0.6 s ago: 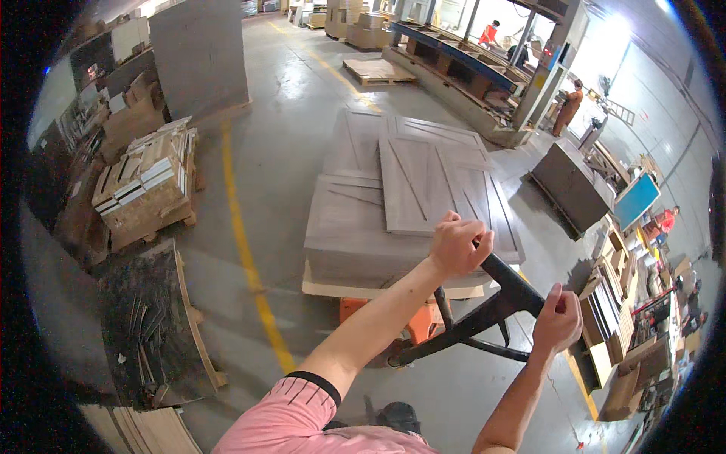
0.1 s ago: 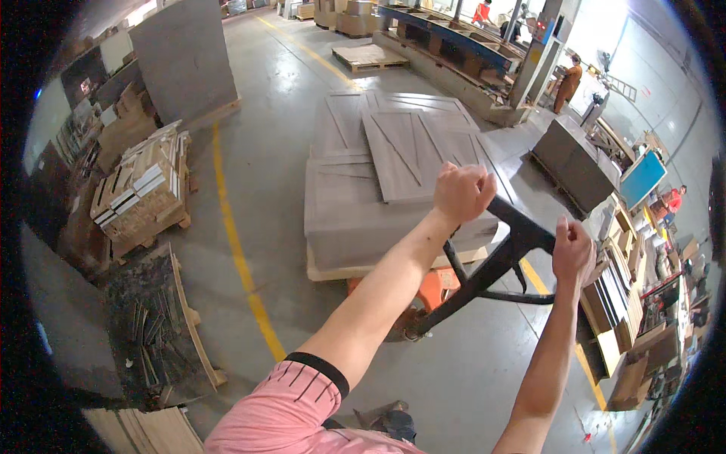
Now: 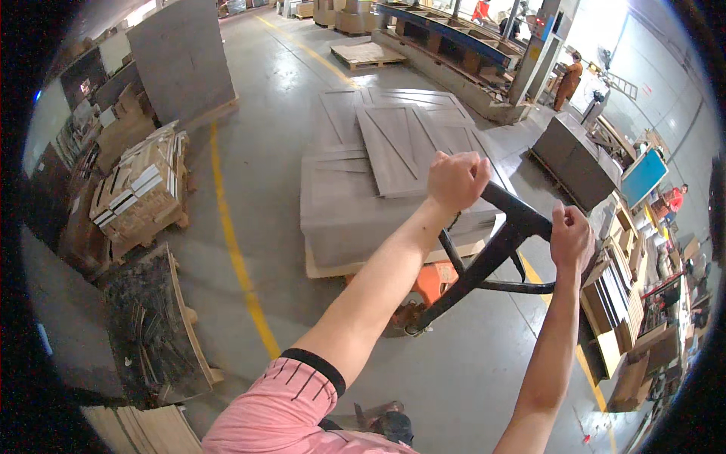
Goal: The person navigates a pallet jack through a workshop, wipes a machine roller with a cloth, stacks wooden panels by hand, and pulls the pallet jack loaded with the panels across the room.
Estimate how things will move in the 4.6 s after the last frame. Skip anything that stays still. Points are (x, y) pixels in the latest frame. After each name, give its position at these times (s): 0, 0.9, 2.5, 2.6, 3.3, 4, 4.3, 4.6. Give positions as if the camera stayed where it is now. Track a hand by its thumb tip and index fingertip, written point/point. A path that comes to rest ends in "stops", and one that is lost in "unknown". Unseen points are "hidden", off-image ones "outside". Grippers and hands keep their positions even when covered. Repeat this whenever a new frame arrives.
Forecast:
orange pallet jack with black handle: (431, 291) (487, 198) (462, 82) (459, 81) (407, 58) (351, 45) (327, 42) (311, 40)
pallet of grey wooden door panels: (388, 173) (446, 130) (431, 47) (428, 48) (387, 28) (346, 22) (318, 18) (304, 19)
left hand: (487, 163)/(476, 176) (499, 89)/(490, 101) (451, 42)/(447, 48) (455, 43)/(451, 48) (384, 28)/(380, 32) (305, 22)/(302, 28) (301, 19)/(298, 24) (292, 17)/(289, 22)
right hand: (560, 206)/(562, 218) (545, 110)/(547, 118) (465, 37)/(464, 41) (464, 36)/(462, 40) (393, 22)/(390, 27) (339, 15)/(339, 21) (331, 14)/(332, 20) (322, 11)/(323, 17)

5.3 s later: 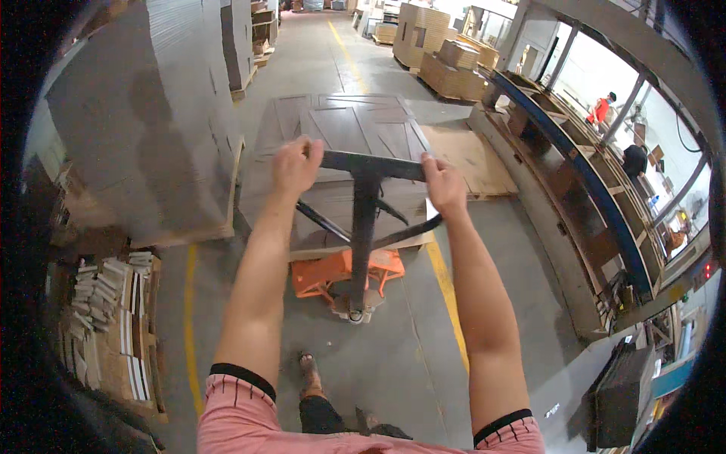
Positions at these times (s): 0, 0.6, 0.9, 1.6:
orange pallet jack with black handle: (356, 272) (350, 164) (376, 134) (384, 89)
pallet of grey wooden door panels: (343, 159) (323, 97) (357, 84) (357, 61)
left hand: (320, 141)/(311, 148) (365, 83)/(356, 92) (358, 69)/(354, 75) (368, 47)/(365, 50)
right hand: (426, 155)/(425, 168) (434, 95)/(437, 108) (419, 77)/(418, 86) (415, 49)/(418, 59)

